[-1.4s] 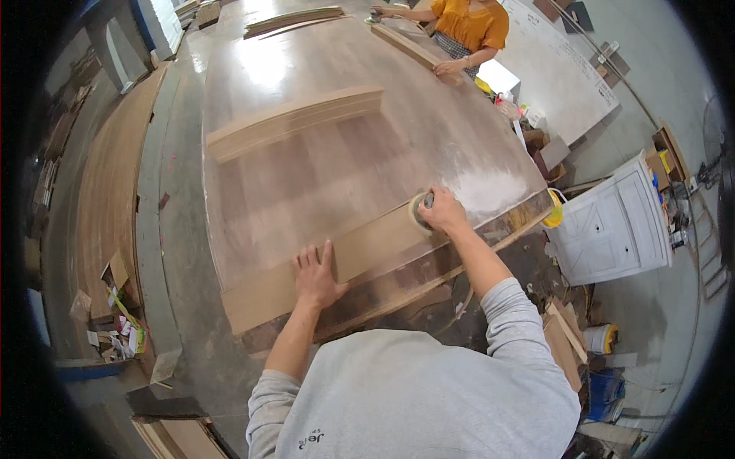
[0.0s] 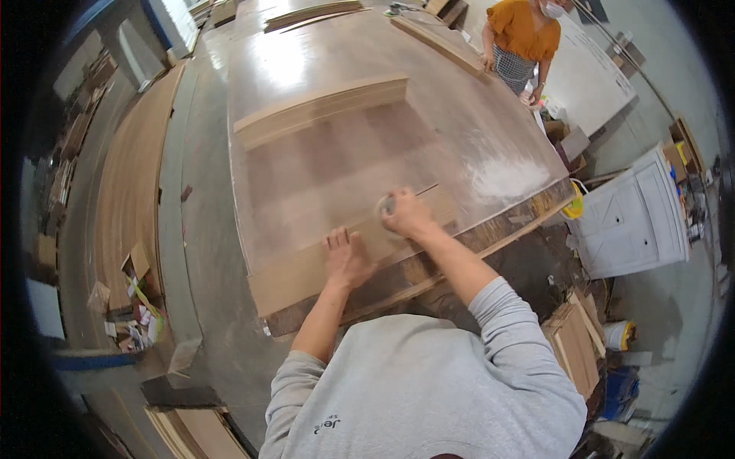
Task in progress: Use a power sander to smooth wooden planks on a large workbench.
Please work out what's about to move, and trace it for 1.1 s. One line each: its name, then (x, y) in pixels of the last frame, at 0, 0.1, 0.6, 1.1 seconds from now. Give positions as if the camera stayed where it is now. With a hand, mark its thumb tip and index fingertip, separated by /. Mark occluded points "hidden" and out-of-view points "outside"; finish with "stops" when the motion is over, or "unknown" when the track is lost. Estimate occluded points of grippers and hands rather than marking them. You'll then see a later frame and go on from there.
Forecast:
roll of tape: (387, 209) (376, 213) (380, 226) (488, 216)
right hand: (387, 212)/(394, 192) (378, 217)/(383, 197) (386, 229)/(394, 211) (483, 204)/(493, 191)

